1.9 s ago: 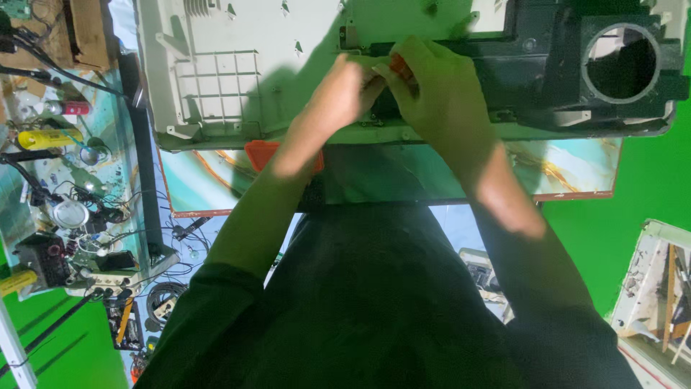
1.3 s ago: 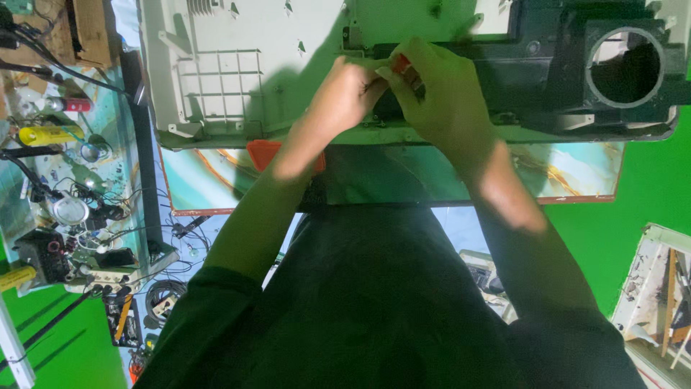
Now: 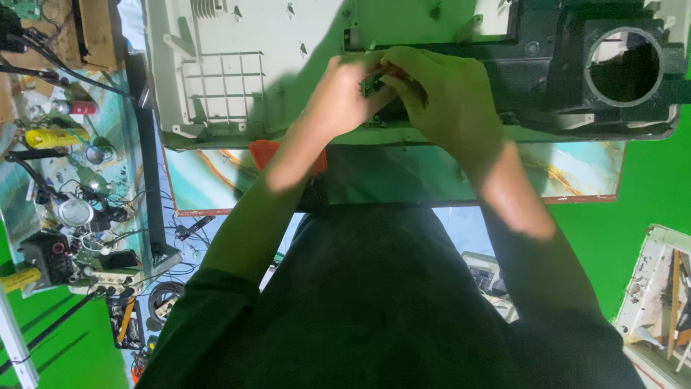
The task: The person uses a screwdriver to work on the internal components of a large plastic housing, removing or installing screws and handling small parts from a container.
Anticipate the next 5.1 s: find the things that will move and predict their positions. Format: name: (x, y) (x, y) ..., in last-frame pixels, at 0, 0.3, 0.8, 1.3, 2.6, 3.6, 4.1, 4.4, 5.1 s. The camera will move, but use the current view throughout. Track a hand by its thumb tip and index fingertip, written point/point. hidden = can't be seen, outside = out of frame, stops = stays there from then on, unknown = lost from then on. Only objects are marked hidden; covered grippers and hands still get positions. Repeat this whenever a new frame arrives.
orange-handled screwdriver: (393, 71) (402, 61) (394, 62) (396, 61) (445, 56) (440, 149) (399, 187) (416, 199) (405, 191)
left hand: (389, 90)/(390, 63) (392, 82)/(392, 61) (392, 78)/(397, 62) (390, 81)/(396, 57) (394, 80)/(408, 74) (363, 178)/(364, 166) (301, 191)/(305, 180) (308, 180)/(303, 176) (317, 164)/(316, 167)
right hand: (389, 76)/(391, 60) (394, 67)/(402, 51) (395, 70)/(395, 52) (397, 68)/(400, 54) (441, 60)/(455, 51) (414, 148)/(407, 148) (345, 181)/(334, 176) (358, 182)/(353, 178) (356, 190)/(358, 180)

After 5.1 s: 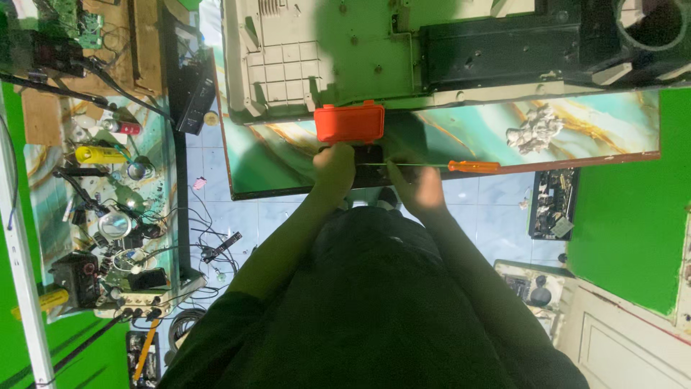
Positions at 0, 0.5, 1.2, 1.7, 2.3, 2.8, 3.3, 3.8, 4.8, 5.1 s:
orange-handled screwdriver: (438, 165) (445, 166) (450, 169) (425, 178) (436, 180) (485, 140) (511, 115) (482, 57) (471, 27) (461, 27)
left hand: (347, 156)/(347, 159) (353, 150)/(354, 151) (350, 157)/(351, 152) (339, 151)/(344, 145) (345, 136)/(350, 133) (376, 114)/(382, 105) (417, 91)/(419, 82) (416, 82)/(415, 69) (421, 55)/(425, 43) (423, 54)/(422, 38)
right hand: (391, 169)/(392, 160) (397, 169)/(399, 160) (397, 165)/(397, 161) (376, 163)/(373, 158) (386, 159)/(382, 153) (429, 121)/(425, 111) (463, 89)/(460, 81) (446, 59)/(446, 54) (447, 35)/(447, 31) (442, 34)/(440, 32)

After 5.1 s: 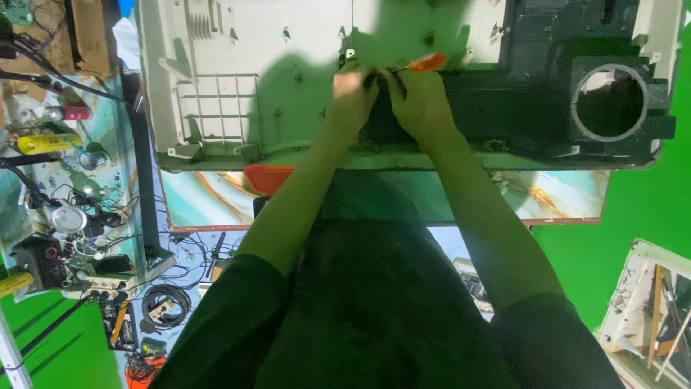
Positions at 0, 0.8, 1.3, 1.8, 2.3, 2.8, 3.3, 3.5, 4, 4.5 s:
orange-handled screwdriver: (415, 66) (402, 68) (407, 52) (409, 49) (407, 45) (394, 45) (401, 39) (405, 37) (408, 28) (398, 23)
left hand: (377, 84)/(377, 66) (373, 80)/(373, 72) (367, 79)/(363, 74) (368, 80)/(364, 73) (361, 57)/(367, 42) (402, 68)/(396, 29) (403, 53)/(404, 27) (408, 53)/(409, 29) (413, 42)/(410, 23) (396, 40)/(408, 13)
right hand: (388, 78)/(387, 75) (382, 79)/(382, 70) (386, 70)/(386, 63) (386, 68)/(387, 61) (387, 66)/(388, 60) (389, 74)/(389, 71) (388, 68)/(391, 65) (385, 69)/(388, 60) (381, 68)/(386, 49) (420, 32)/(414, 11)

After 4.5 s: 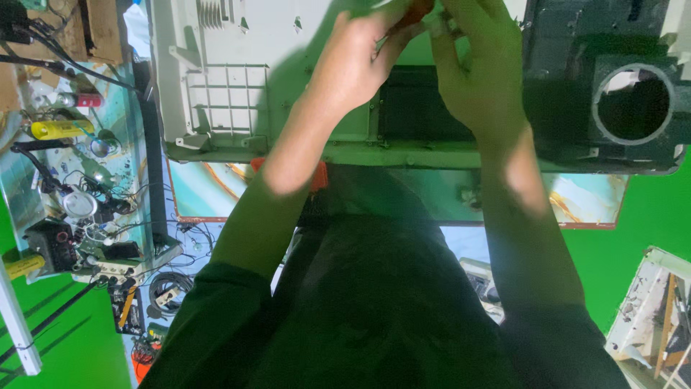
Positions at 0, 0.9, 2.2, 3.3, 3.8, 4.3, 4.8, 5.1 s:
orange-handled screwdriver: (415, 12) (411, 22) (417, 26) (409, 58) (407, 58) (405, 51) (425, 50) (417, 48)
left hand: (412, 30)/(425, 2) (396, 37)/(413, 17) (405, 51)/(418, 38) (404, 82)/(398, 69) (399, 86)/(397, 80) (402, 67)/(405, 54) (406, 72)/(407, 67) (408, 63)/(422, 51)
right hand: (437, 23)/outside (416, 25)/(409, 10) (413, 38)/(411, 17) (409, 63)/(415, 39) (420, 71)/(417, 31) (417, 54)/(416, 29) (415, 56)/(434, 37) (431, 61)/(424, 28)

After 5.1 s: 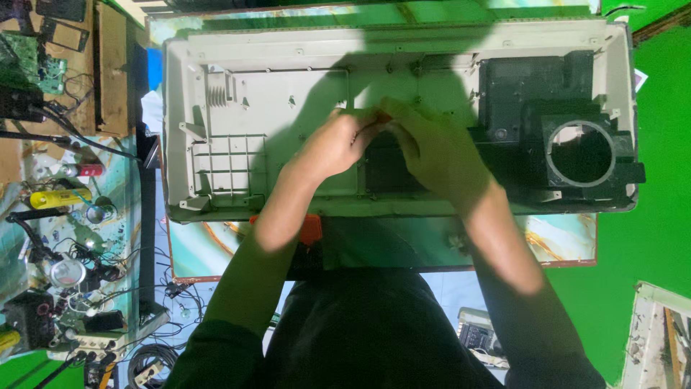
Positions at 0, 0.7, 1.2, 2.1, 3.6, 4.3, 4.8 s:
orange-handled screwdriver: (382, 117) (387, 107) (384, 105) (394, 104) (373, 99) (384, 97) (387, 92)
left hand: (377, 126)/(388, 117) (381, 123)/(387, 111) (383, 123)/(389, 103) (384, 120)/(397, 105) (378, 110)/(385, 99) (380, 111)/(395, 99) (378, 112)/(384, 98)
right hand: (393, 128)/(385, 105) (391, 114)/(392, 98) (383, 115)/(389, 100) (384, 105)/(395, 104) (377, 106)/(378, 97) (379, 101)/(385, 96) (386, 110)/(395, 95)

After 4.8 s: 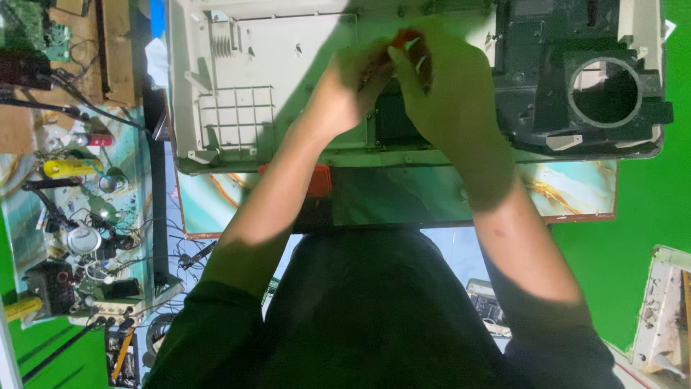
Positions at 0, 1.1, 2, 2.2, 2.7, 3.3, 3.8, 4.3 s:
orange-handled screwdriver: (399, 42) (332, 182) (305, 222) (305, 222) (309, 215) (336, 184) (436, 157) (449, 97)
left hand: (390, 67)/(395, 52) (280, 179)/(286, 171) (260, 215)/(268, 221) (263, 216)/(268, 217) (269, 215)/(275, 207) (326, 203)/(331, 181) (403, 158)/(406, 126) (379, 118)/(377, 102)
right hand: (398, 60)/(408, 43) (418, 180)/(409, 180) (379, 219)/(365, 217) (379, 219)/(363, 216) (379, 216)/(371, 209) (382, 192)/(383, 171) (406, 151)/(406, 138) (417, 93)/(415, 90)

